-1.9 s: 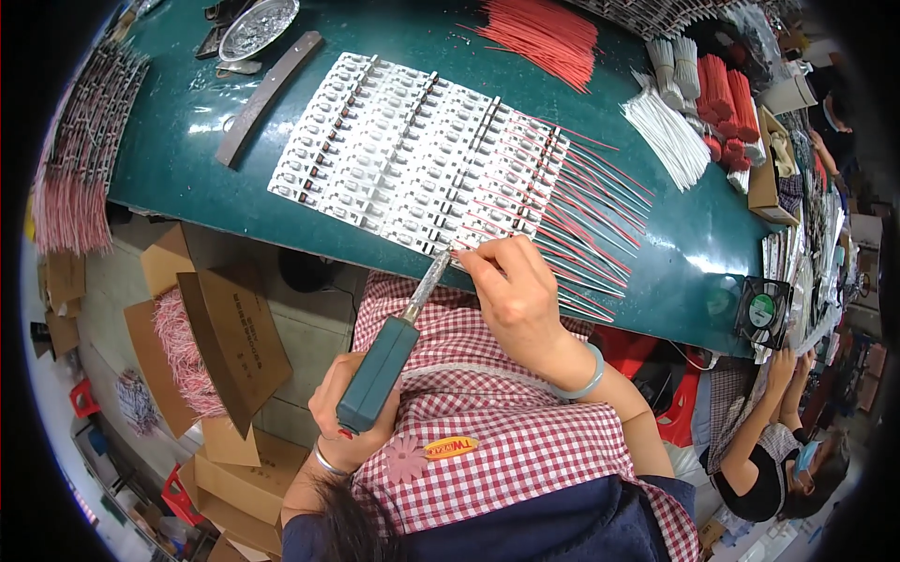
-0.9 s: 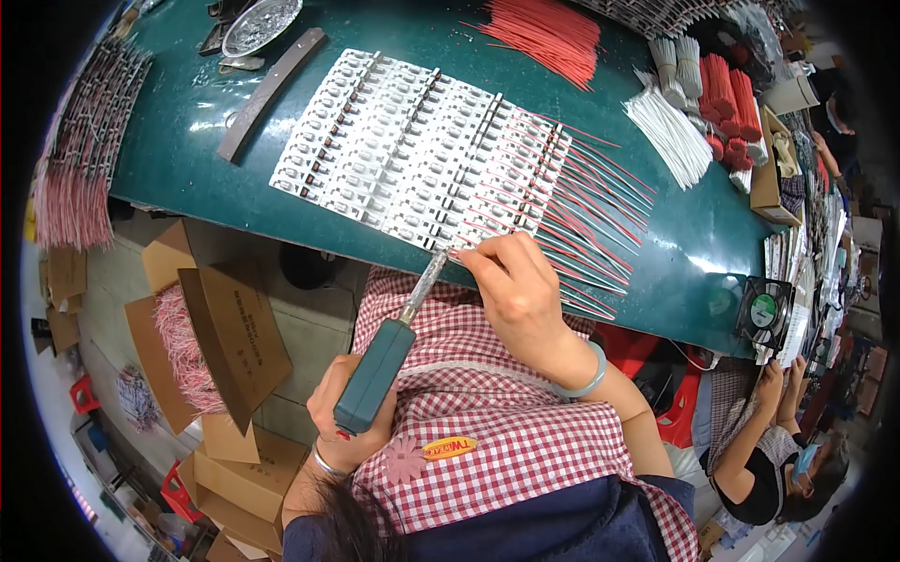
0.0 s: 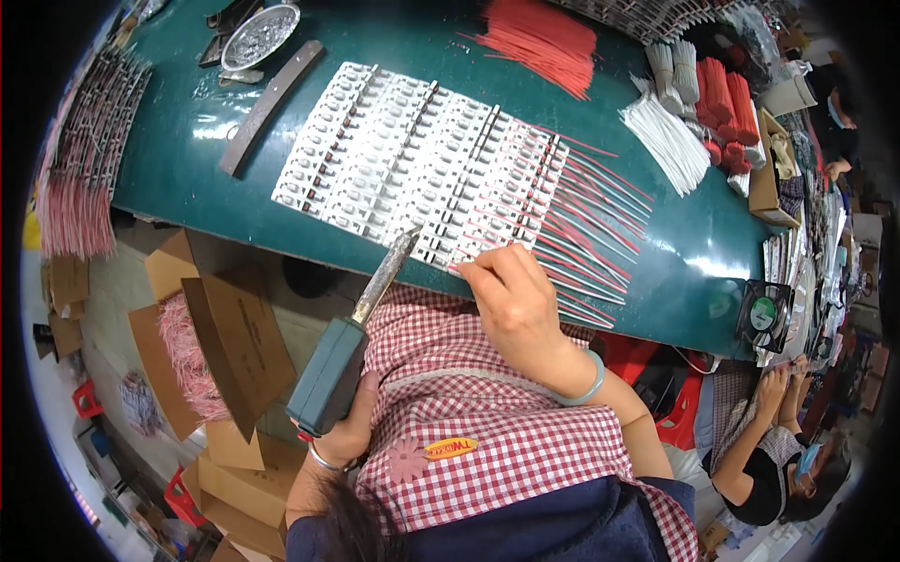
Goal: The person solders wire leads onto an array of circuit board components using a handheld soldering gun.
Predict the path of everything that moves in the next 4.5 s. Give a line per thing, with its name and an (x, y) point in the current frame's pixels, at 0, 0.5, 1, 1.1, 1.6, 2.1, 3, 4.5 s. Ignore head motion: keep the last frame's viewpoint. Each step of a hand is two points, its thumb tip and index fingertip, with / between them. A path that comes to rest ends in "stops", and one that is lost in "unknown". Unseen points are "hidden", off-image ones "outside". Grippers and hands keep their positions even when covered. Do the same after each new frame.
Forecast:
teal soldering gun: (332, 368) (318, 313) (301, 285) (301, 288) (299, 301) (322, 261) (427, 226) (412, 253)
bunch of white wires: hidden hidden hidden (657, 133) (634, 112) (566, 131) (602, 167) (597, 175)
red wire lead: (461, 273) (511, 299) (511, 299) (511, 299) (511, 299) (511, 299) hidden hidden
left hand: (372, 384)/(351, 352) (354, 329)/(332, 301) (343, 299)/(325, 277) (345, 301)/(325, 279) (345, 316)/(324, 294) (378, 299)/(339, 248) (447, 254)/(434, 236) (433, 276)/(423, 258)
right hand: (478, 286)/(466, 268) (538, 85)/(528, 75) (637, 145)/(639, 138) (639, 143)/(640, 138) (641, 141)/(638, 136) (583, 142)/(570, 127) (538, 173)/(518, 142) (529, 187)/(510, 151)

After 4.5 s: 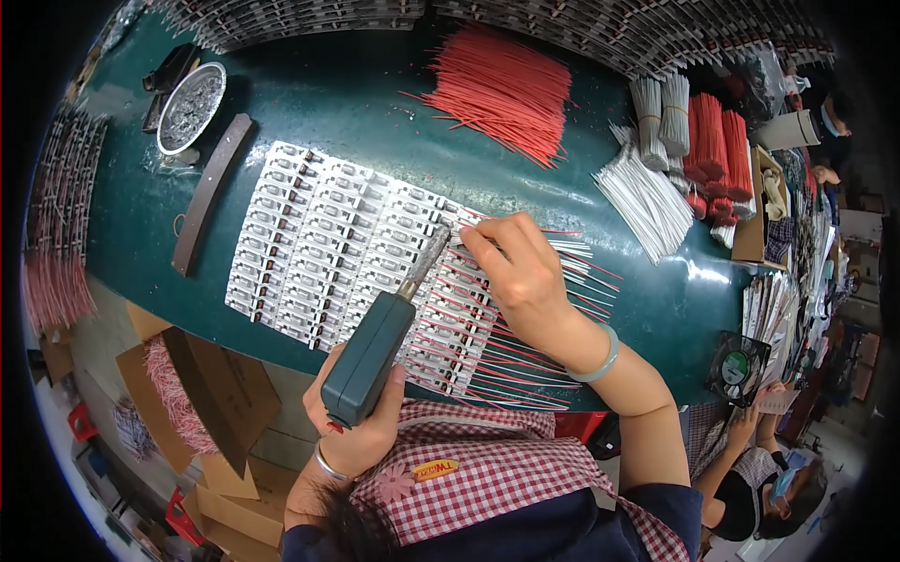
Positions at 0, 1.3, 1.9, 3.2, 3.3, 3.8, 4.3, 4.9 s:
teal soldering gun: (373, 348) (362, 364) (385, 362) (374, 372) (378, 373) (362, 386) (363, 387) (385, 386)
bunch of white wires: (564, 253) (565, 267) (562, 266) (558, 276) (558, 277) (558, 277) (556, 293) (551, 288)
left hand: (395, 368)/(383, 355) (388, 380)/(373, 361) (397, 382)/(386, 373) (393, 392)/(379, 379) (393, 394)/(379, 382) (386, 397)/(373, 383) (384, 403)/(373, 389) (392, 406)/(379, 393)
right hand: (491, 263)/(469, 231) (488, 274)/(466, 242) (477, 276)/(466, 246) (473, 289)/(460, 258) (473, 290)/(460, 259) (473, 290)/(461, 259) (471, 301)/(456, 268) (468, 301)/(453, 271)

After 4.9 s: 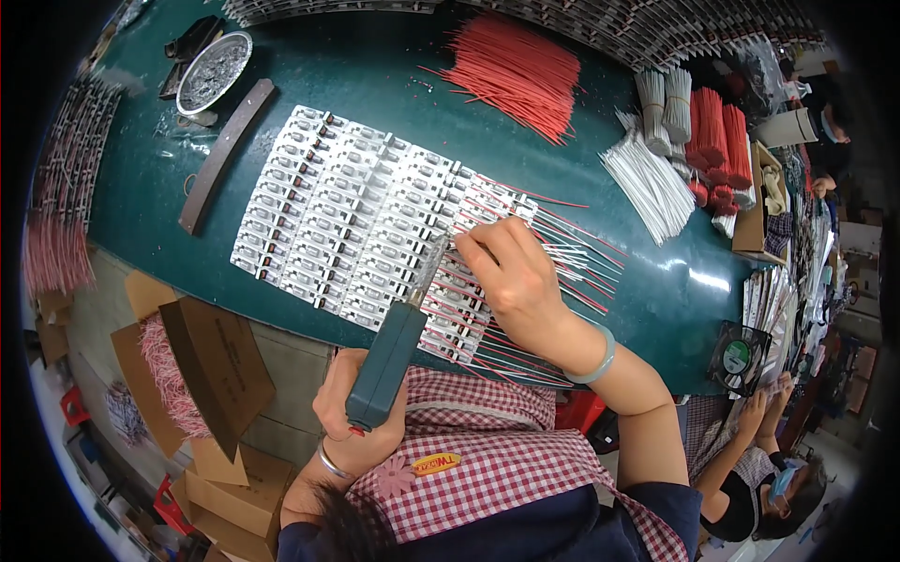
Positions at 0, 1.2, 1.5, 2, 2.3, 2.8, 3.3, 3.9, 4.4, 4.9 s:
teal soldering gun: (390, 355) (362, 362) (359, 366) (375, 362) (389, 367) (366, 369) (386, 361) (315, 350) (344, 365) (364, 367)
bunch of white wires: (561, 259) (561, 258) (563, 266) (555, 269) (554, 271) (554, 270) (553, 273) (540, 271) (553, 283) (552, 283)
left hand: (395, 378)/(384, 361) (387, 379)/(373, 362) (384, 383)/(371, 364) (389, 382)/(378, 366) (392, 377)/(380, 363) (384, 389)/(372, 370) (393, 381)/(381, 367) (350, 375)/(332, 346) (379, 381)/(363, 364) (385, 383)/(375, 369)
right hand: (478, 270)/(466, 238) (477, 268)/(466, 240) (476, 274)/(466, 244) (472, 280)/(460, 248) (471, 281)/(458, 249) (470, 278)/(460, 249) (469, 277)/(459, 248) (455, 280)/(456, 259) (470, 293)/(460, 266) (472, 287)/(460, 259)

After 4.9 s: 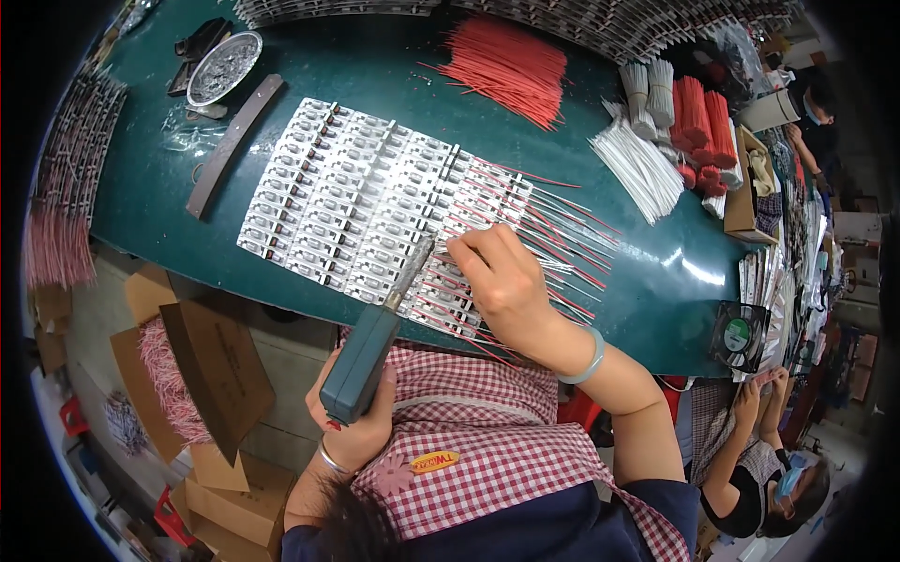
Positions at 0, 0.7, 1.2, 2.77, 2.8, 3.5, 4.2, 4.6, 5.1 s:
teal soldering gun: (364, 355) (369, 359) (355, 371) (352, 380) (353, 381) (377, 374) (351, 384) (360, 383) (370, 384)
bunch of white wires: (548, 264) (547, 264) (551, 272) (544, 286) (543, 286) (538, 285) (542, 291) (536, 298) (533, 297)
left hand: (386, 372)/(375, 358) (387, 376)/(376, 363) (378, 383)/(367, 365) (376, 391)/(364, 374) (376, 392)/(364, 375) (384, 391)/(371, 378) (374, 394)/(363, 380) (377, 396)/(368, 381) (379, 398)/(371, 389)
right hand: (470, 272)/(457, 243) (467, 274)/(456, 245) (469, 276)/(458, 247) (465, 291)/(451, 261) (465, 294)/(450, 265) (460, 290)/(447, 261) (463, 292)/(449, 263) (458, 300)/(443, 273) (456, 296)/(439, 274)

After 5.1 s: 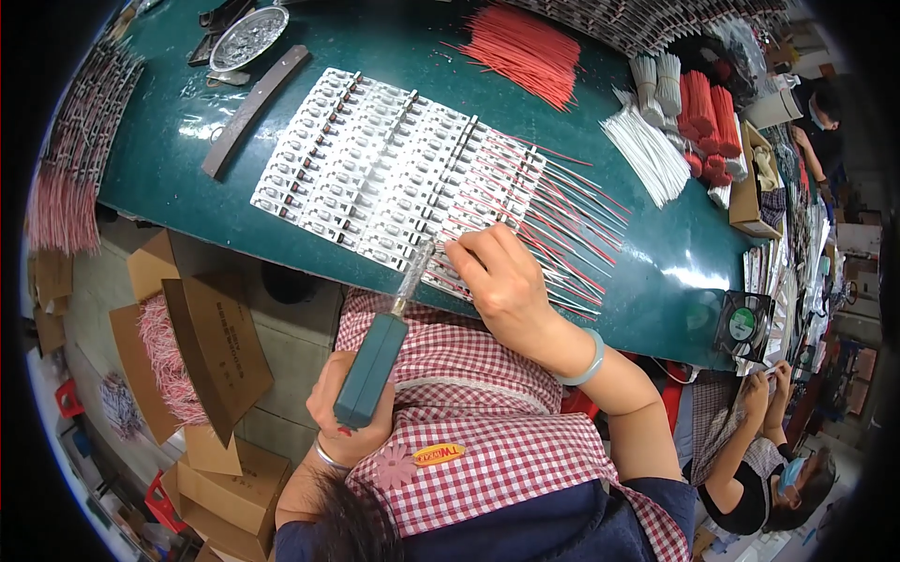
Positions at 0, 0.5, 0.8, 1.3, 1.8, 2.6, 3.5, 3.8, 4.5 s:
teal soldering gun: (374, 361) (355, 371) (364, 370) (377, 369) (348, 380) (366, 378) (294, 382) (315, 379) (329, 374)
bunch of white wires: (547, 273) (550, 282) (547, 283) (542, 281) (544, 283) (537, 295) (518, 295) (486, 281) (487, 281)
left hand: (383, 378)/(375, 367) (375, 381)/(365, 363) (380, 380)/(371, 364) (388, 379)/(373, 369) (371, 387)/(361, 370) (377, 388)/(367, 377) (335, 388)/(310, 360) (340, 382)/(326, 369) (349, 382)/(339, 372)
right hand: (468, 271)/(452, 246) (468, 278)/(457, 250) (466, 280)/(453, 253) (463, 280)/(450, 253) (464, 277)/(451, 252) (458, 289)/(445, 262) (432, 275)/(412, 261) (399, 265)/(382, 250) (404, 262)/(388, 247)

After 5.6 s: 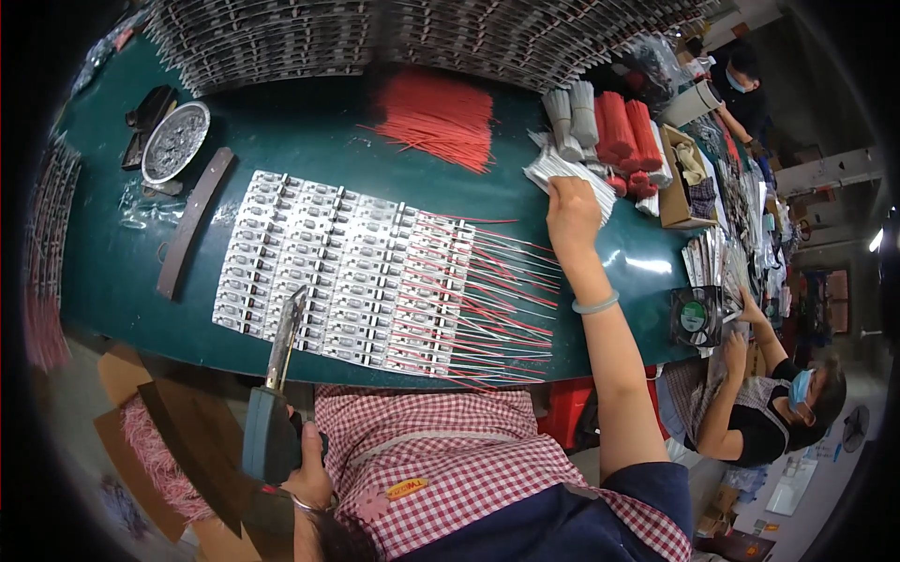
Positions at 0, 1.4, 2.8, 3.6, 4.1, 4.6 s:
teal soldering gun: (270, 426) (295, 458) (318, 461) (318, 455) (314, 455) (316, 443)
bunch of white wires: (562, 176) (432, 318) (431, 314) (428, 310) (434, 301) (433, 302)
left hand: (301, 424)/(278, 406) (330, 462)/(304, 444) (339, 461)/(323, 450) (335, 454)/(323, 444) (335, 457)/(320, 445) (336, 445)/(317, 430)
right hand: (551, 186)/(551, 180) (371, 352)/(346, 331) (373, 349)/(342, 327) (366, 350)/(343, 326) (371, 341)/(347, 316) (372, 337)/(344, 314)

